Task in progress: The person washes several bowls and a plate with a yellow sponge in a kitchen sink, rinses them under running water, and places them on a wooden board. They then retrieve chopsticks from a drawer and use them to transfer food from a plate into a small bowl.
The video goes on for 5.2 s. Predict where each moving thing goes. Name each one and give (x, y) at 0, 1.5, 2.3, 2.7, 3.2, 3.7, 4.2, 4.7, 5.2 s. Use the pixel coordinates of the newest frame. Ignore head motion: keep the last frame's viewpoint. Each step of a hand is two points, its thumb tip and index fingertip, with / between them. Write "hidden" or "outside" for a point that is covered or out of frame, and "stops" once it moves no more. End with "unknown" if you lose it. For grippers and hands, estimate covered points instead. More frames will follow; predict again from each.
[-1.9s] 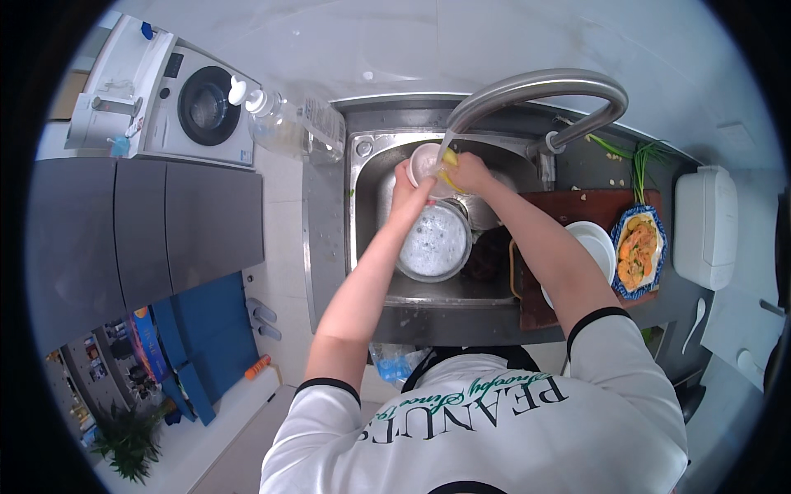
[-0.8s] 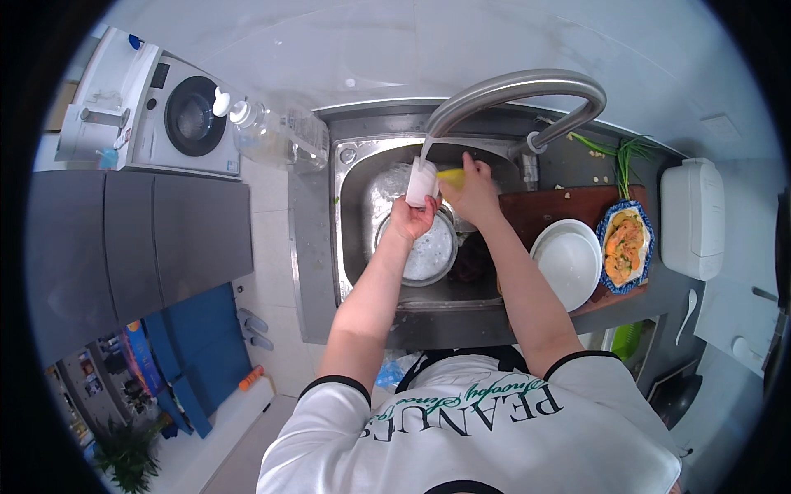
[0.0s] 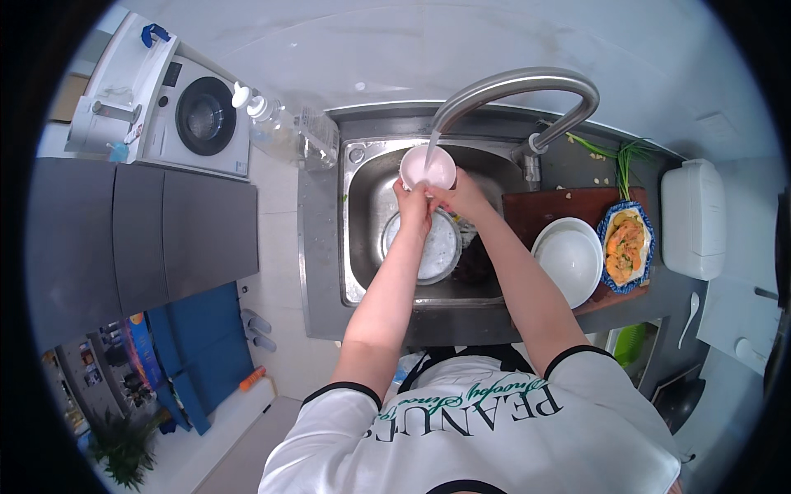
small pink bowl: (428, 169) (408, 169) (393, 189) (493, 152) (558, 157) (536, 142) (594, 197) stops
metal faucet handle: hidden (529, 164) (551, 174) stops
left hand: (422, 183)/(414, 173) (417, 186)/(397, 158) (395, 221)/(412, 208) (503, 153)/(473, 128) (559, 145)/(547, 153) (535, 132)/(518, 135) (628, 367)/(643, 354) (579, 343)/(585, 336) (573, 333)/(576, 330)
right hand: (433, 187)/(455, 166) (522, 181)/(519, 180) (559, 310)/(568, 298) (602, 369)/(603, 365) (597, 401)/(597, 398) (569, 410)/(567, 410) (572, 399)/(572, 399) (596, 403)/(595, 405) (609, 402)/(605, 408)

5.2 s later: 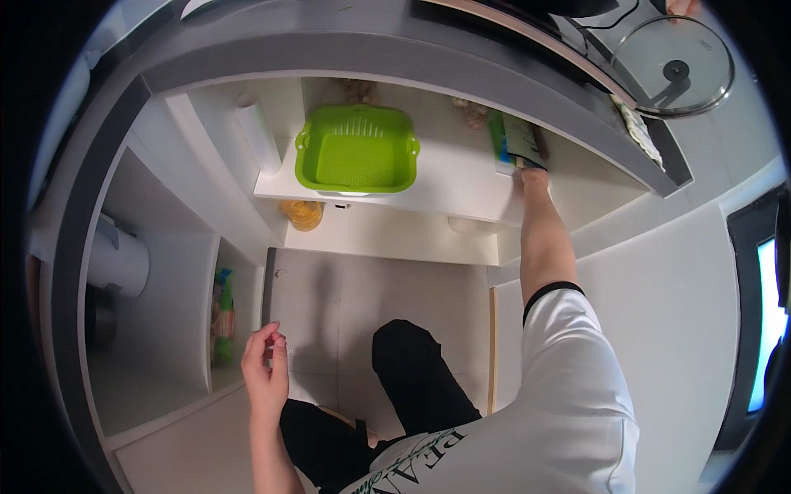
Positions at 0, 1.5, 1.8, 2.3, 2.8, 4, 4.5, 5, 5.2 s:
pair of wooden chopsticks: hidden (439, 255) (387, 264) hidden hidden hidden hidden hidden hidden
left hand: (278, 340)/(277, 326) (468, 250)/(462, 267) (406, 273)/(402, 293) unknown
right hand: (516, 161)/(529, 165) (469, 298)/(464, 297) (491, 269)/(481, 279) unknown

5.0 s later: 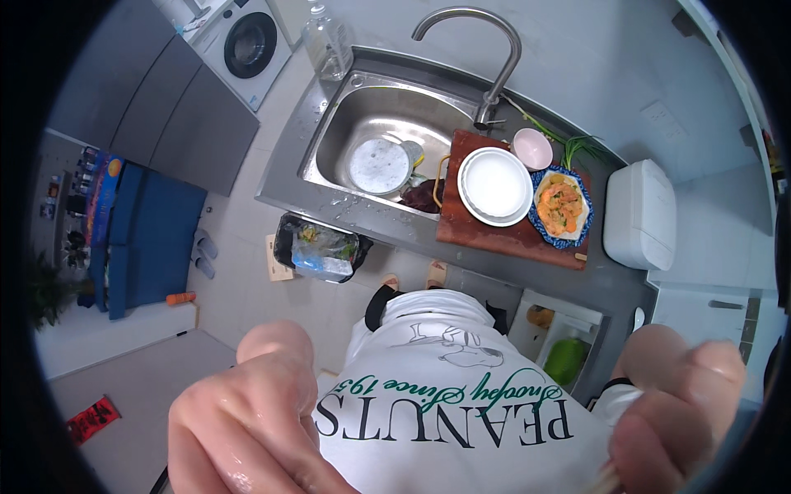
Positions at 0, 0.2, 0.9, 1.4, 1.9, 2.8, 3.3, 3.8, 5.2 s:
pair of wooden chopsticks: (603, 482) (566, 330) (397, 180) (409, 152) (418, 165) (655, 311) (562, 261) (561, 250) (608, 184)
blue-and-white hexagonal plate: (561, 207) (561, 207) (561, 207) (561, 207) (561, 207) (561, 207) (554, 209) (551, 206) (516, 133)
cooked shrimp: (561, 206) (561, 206) (561, 206) (561, 206) (561, 206) (561, 206) (553, 208) (550, 206) (515, 133)
left hand: outside (436, 368)/(446, 371) (353, 151)/(360, 154) (408, 160)/(416, 159) (389, 211)/(385, 218) (529, 171)/(525, 161) (547, 180)/(548, 169) (549, 176)/(543, 172) (489, 97)/(490, 103)
right hand: (606, 448)/(634, 406) (587, 293)/(604, 271) (433, 207)/(424, 213) (427, 182)/(421, 181) (439, 138)/(419, 144) (650, 298)/(656, 278) (563, 243)/(563, 251) (557, 241)/(562, 247) (608, 159)/(591, 164)

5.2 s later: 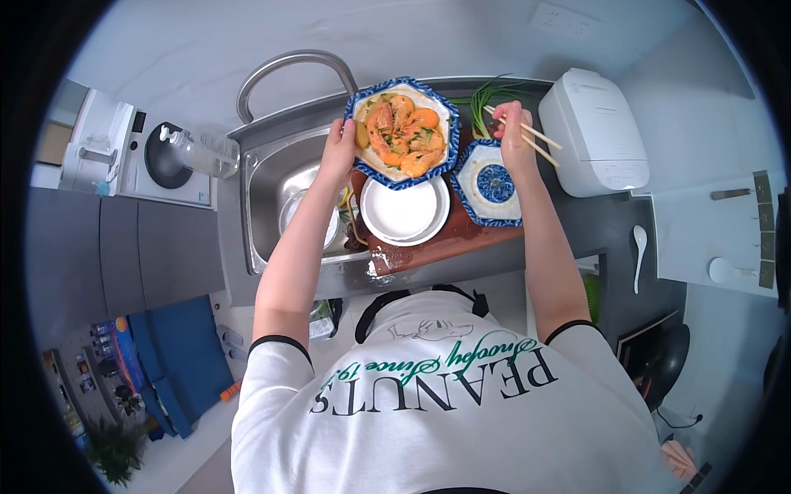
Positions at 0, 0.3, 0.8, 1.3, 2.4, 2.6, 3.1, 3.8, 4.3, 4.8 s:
pair of wooden chopsticks: (525, 133) (478, 118) (445, 116) (454, 147) (478, 142) (457, 163) (465, 141) (451, 130) (429, 152) (459, 137)
blue-and-white hexagonal plate: (402, 132) (378, 144) (383, 139) (382, 139) (378, 141) (378, 142) (369, 148) (367, 156) stops
cooked shrimp: (402, 133) (381, 144) (386, 140) (388, 140) (389, 140) (389, 140) (376, 144) (372, 152) (369, 148) (427, 142)
left hand: (353, 117)/(361, 119) (330, 144)/(338, 143) (336, 142)/(343, 141) (338, 140)/(344, 139) (334, 147)/(339, 146) (336, 148)/(341, 147) (328, 158)/(333, 156) (325, 163)/(329, 163) stops
right hand: (510, 107)/(496, 120) (441, 117)/(440, 125) (427, 108)/(429, 118) (447, 136)/(438, 136) (475, 130)/(465, 132) (453, 156)/(446, 155) (455, 133)/(453, 135) (439, 124)/(438, 127) (419, 142)/(412, 145) (450, 131)/(447, 133)

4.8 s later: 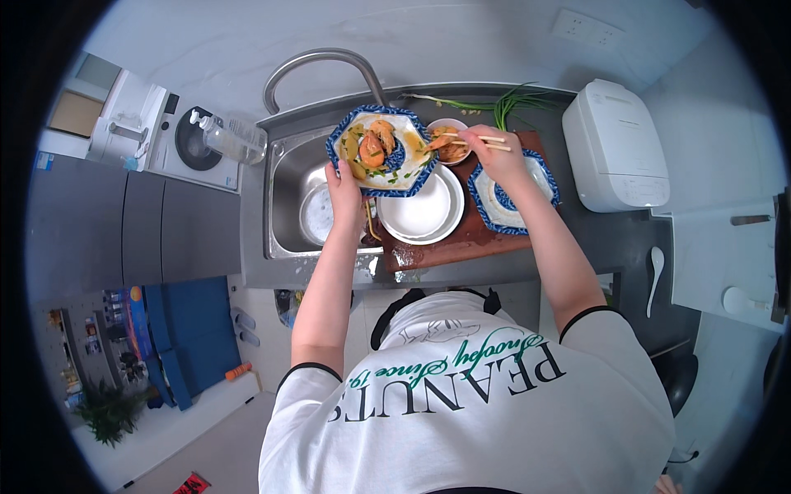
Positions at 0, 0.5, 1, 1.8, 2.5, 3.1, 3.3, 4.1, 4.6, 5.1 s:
pair of wooden chopsticks: (475, 141) (453, 117) (466, 127) (448, 150) (470, 137) (421, 186) (451, 172) (516, 147) (504, 154) (489, 168)
blue-and-white hexagonal plate: (382, 151) (382, 150) (382, 151) (386, 149) (379, 150) (390, 148) (385, 149) (321, 177) (332, 174) (348, 176)
cooked shrimp: (442, 144) (447, 149) (434, 140) (412, 146) (450, 145) stops
left hand: (341, 160)/(347, 158) (341, 160)/(345, 156) (339, 160)/(346, 158) (343, 154)/(350, 154) (336, 158)/(342, 157) (344, 155)/(354, 154) (341, 157)/(350, 155) (283, 196)/(291, 192) (310, 179)/(308, 182) (329, 179)/(325, 180)
right hand: (465, 135)/(463, 137) (443, 101)/(434, 107) (456, 115)/(461, 122) (439, 138)/(434, 139) (452, 138)/(456, 140) (412, 182)/(408, 173) (445, 170)/(442, 163) (537, 133)/(510, 135) (490, 145)/(492, 155) (470, 141)/(472, 155)

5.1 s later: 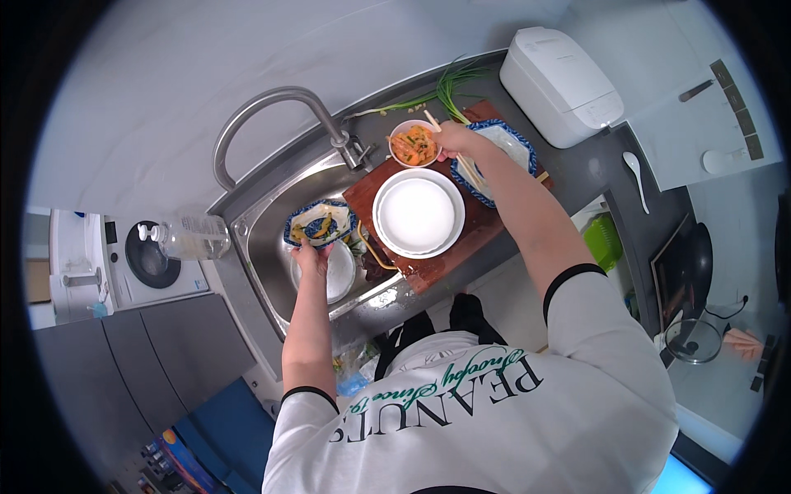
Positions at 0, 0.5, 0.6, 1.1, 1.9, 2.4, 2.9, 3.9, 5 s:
small pink bowl: (415, 144) (517, 150) (555, 173) (599, 161) stops
pair of wooden chopsticks: (457, 153) (553, 172) (585, 200) (538, 254) (402, 377) (334, 293) (344, 242) (337, 362) hidden
blue-and-white hexagonal plate: (320, 224) (320, 223) (320, 222) (315, 220) (287, 255) (316, 236) (334, 212) (334, 230) (322, 221)
cooked shrimp: (414, 146) (515, 150) (555, 173) (600, 162) stops
left hand: (304, 235)/(299, 238) (312, 231)/(314, 229) (313, 229)/(314, 228) (311, 228)/(309, 224) (269, 278)/(267, 277) (313, 257)/(306, 259) (333, 225)/(327, 228) (361, 376)/(343, 377) (277, 288)/(276, 282)
right hand: (429, 136)/(436, 148) (532, 155)/(533, 174) (568, 177)/(567, 193) (604, 169)/(599, 171) (405, 380)/(392, 382) (345, 297)/(335, 296) (352, 245)/(342, 245) (375, 364)/(364, 364) (344, 233)/(350, 227)

